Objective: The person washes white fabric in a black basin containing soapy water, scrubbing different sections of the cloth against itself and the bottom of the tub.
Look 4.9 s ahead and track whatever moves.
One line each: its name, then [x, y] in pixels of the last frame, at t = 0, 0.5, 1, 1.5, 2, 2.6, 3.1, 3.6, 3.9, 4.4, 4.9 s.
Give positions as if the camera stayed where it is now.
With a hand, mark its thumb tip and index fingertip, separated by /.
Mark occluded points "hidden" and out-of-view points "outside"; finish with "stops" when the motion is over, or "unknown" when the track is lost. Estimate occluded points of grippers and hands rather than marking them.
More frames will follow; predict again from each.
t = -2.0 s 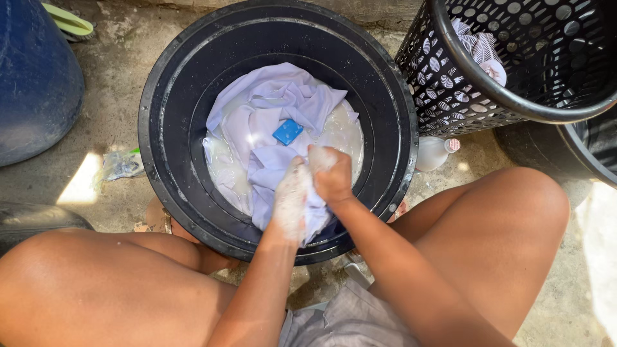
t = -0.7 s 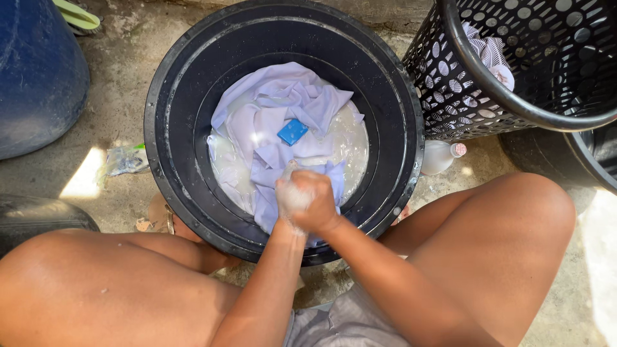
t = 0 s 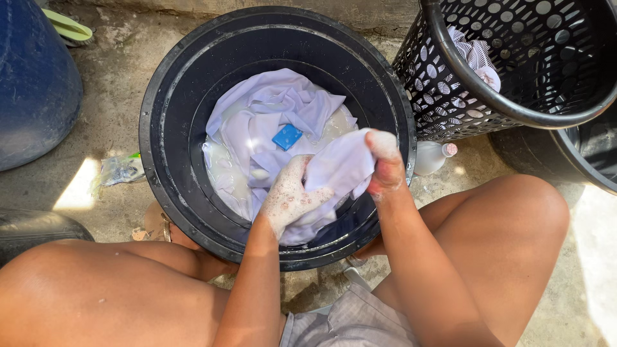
white fabric garment: [320, 183] [297, 185] [301, 184] [298, 182] [290, 179] [301, 185] [312, 179] [298, 178] [293, 175] [296, 186] [292, 184]
left hand: [327, 193]/[316, 162] [302, 175]/[312, 175] [297, 162]/[308, 166] [279, 158]/[289, 168] [272, 158]/[288, 161] [273, 143]/[289, 160] [309, 175]/[311, 168] [293, 174]/[307, 170] [286, 174]/[307, 169] [255, 150]/[264, 158] [294, 169]/[303, 178]
right hand: [372, 136]/[352, 138] [277, 201]/[290, 199] [318, 148]/[329, 155] [299, 180]/[299, 172] [282, 190]/[288, 182] [310, 179]/[312, 148] [365, 133]/[374, 132] [274, 200]/[287, 201] [293, 183]/[307, 188] [327, 190]/[329, 178] [276, 203]/[277, 189]

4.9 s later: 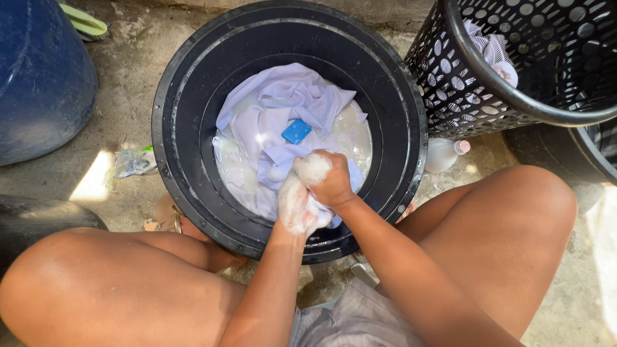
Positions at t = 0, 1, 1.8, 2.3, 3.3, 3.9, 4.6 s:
white fabric garment: [301, 178] [301, 171] [301, 181] [299, 180] [312, 179] [288, 174] [308, 180]
left hand: [303, 163]/[311, 173] [302, 169]/[314, 157] [293, 146]/[300, 147] [264, 166]/[273, 158] [345, 194]/[318, 140] [236, 173]/[240, 148] [281, 147]/[298, 144]
right hand: [284, 197]/[285, 184] [280, 199]/[287, 192] [311, 201]/[306, 177] [289, 187]/[288, 162] [341, 139]/[335, 145] [328, 170]/[322, 160] [334, 139]/[342, 149]

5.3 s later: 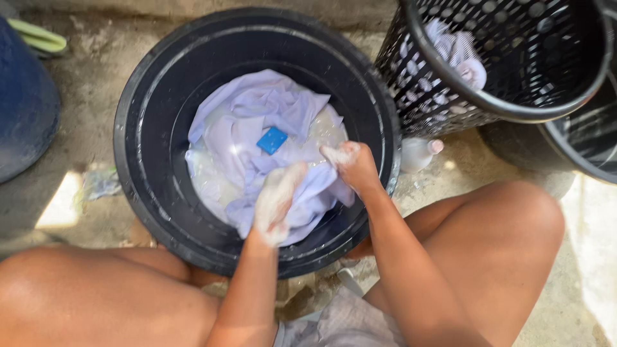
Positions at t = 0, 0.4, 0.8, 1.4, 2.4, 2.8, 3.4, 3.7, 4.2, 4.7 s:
white fabric garment: [299, 193] [291, 193] [289, 196] [274, 200] [266, 195] [287, 196] [269, 198] [268, 200] [285, 191] [273, 195]
left hand: [303, 166]/[311, 169] [278, 200]/[277, 166] [271, 199]/[281, 177] [266, 178]/[281, 179] [273, 167]/[281, 173] [268, 159]/[284, 164] [269, 179]/[282, 176] [274, 179]/[285, 177] [264, 164]/[281, 165] [265, 174]/[281, 173]
right hand: [323, 149]/[335, 162] [324, 205]/[327, 176] [298, 169]/[307, 174] [278, 184]/[286, 185] [260, 211]/[261, 211] [300, 168]/[306, 173] [266, 192]/[273, 201] [276, 171]/[278, 178] [304, 155]/[308, 153] [271, 206]/[271, 192]

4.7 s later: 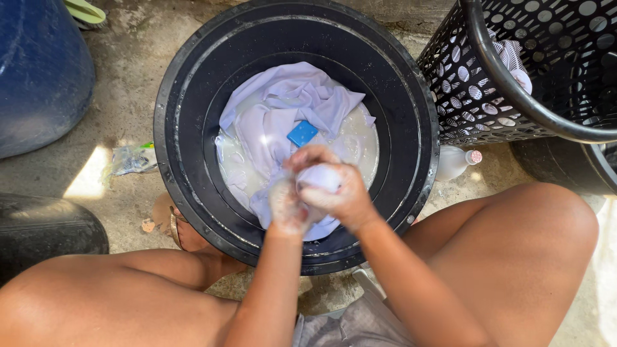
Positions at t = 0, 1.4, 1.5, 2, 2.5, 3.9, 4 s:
white fabric garment: [301, 188] [278, 165] [276, 164] [283, 164] [293, 170] [285, 168] [283, 170]
left hand: [292, 165]/[309, 166] [210, 141]/[227, 136] [195, 151]/[219, 130] [271, 171]/[284, 159] [233, 153]/[237, 152] [280, 196]/[277, 192] [284, 194]/[283, 196]
right hand: [300, 200]/[301, 185] [314, 198]/[314, 190] [308, 190]/[314, 183] [258, 207]/[266, 208] [348, 142]/[355, 159] [327, 192]/[328, 190] [333, 174]/[337, 168]

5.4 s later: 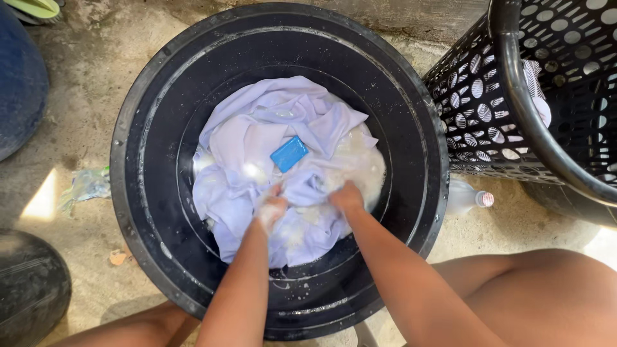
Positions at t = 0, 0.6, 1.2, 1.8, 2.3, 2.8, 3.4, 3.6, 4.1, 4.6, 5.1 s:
white fabric garment: [280, 210] [269, 226] [353, 252] [300, 232] [281, 231] [308, 239] [277, 242] [295, 238] [310, 228] [271, 224] [274, 228]
left hand: [288, 201]/[287, 188] [265, 206]/[306, 182] [361, 229]/[356, 202] [247, 192]/[259, 180] [315, 203]/[323, 210] [277, 213]/[270, 219] [315, 224]/[328, 220] [325, 219]/[330, 224] [232, 170]/[202, 170] [264, 227]/[264, 219] [275, 241]/[277, 217]
right hand: [329, 198]/[333, 193] [266, 224]/[288, 221] [487, 203]/[499, 211] [344, 239]/[341, 212] [301, 210]/[323, 222] [356, 222]/[359, 211] [299, 213]/[318, 217] [352, 174]/[364, 192] [385, 240]/[384, 218] [300, 271]/[285, 245] [295, 250]/[289, 209]

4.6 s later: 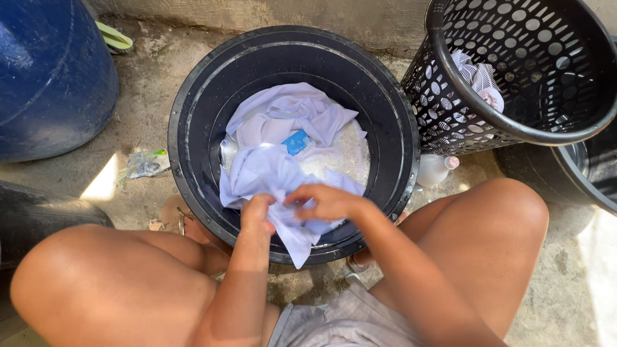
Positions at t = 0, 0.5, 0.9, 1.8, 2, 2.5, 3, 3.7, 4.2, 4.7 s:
white fabric garment: [280, 188] [282, 192] [271, 171] [274, 191] [269, 192] [321, 170] [306, 191] [295, 195] [313, 201] [304, 215]
left hand: [274, 193]/[274, 190] [281, 180]/[283, 168] [255, 158]/[260, 156] [265, 193]/[267, 179] [231, 171]/[248, 160] [298, 178]/[309, 177] [305, 200]/[267, 162] [283, 170]/[287, 172] [296, 175]/[300, 180] [292, 212]/[294, 180]
right hand: [301, 218]/[290, 201] [300, 222]/[295, 190] [292, 185]/[296, 160] [302, 174]/[312, 173] [288, 184]/[280, 188] [280, 176]/[290, 182] [337, 214]/[327, 169] [298, 187]/[301, 181] [321, 166]/[329, 159] [328, 215]/[317, 202]

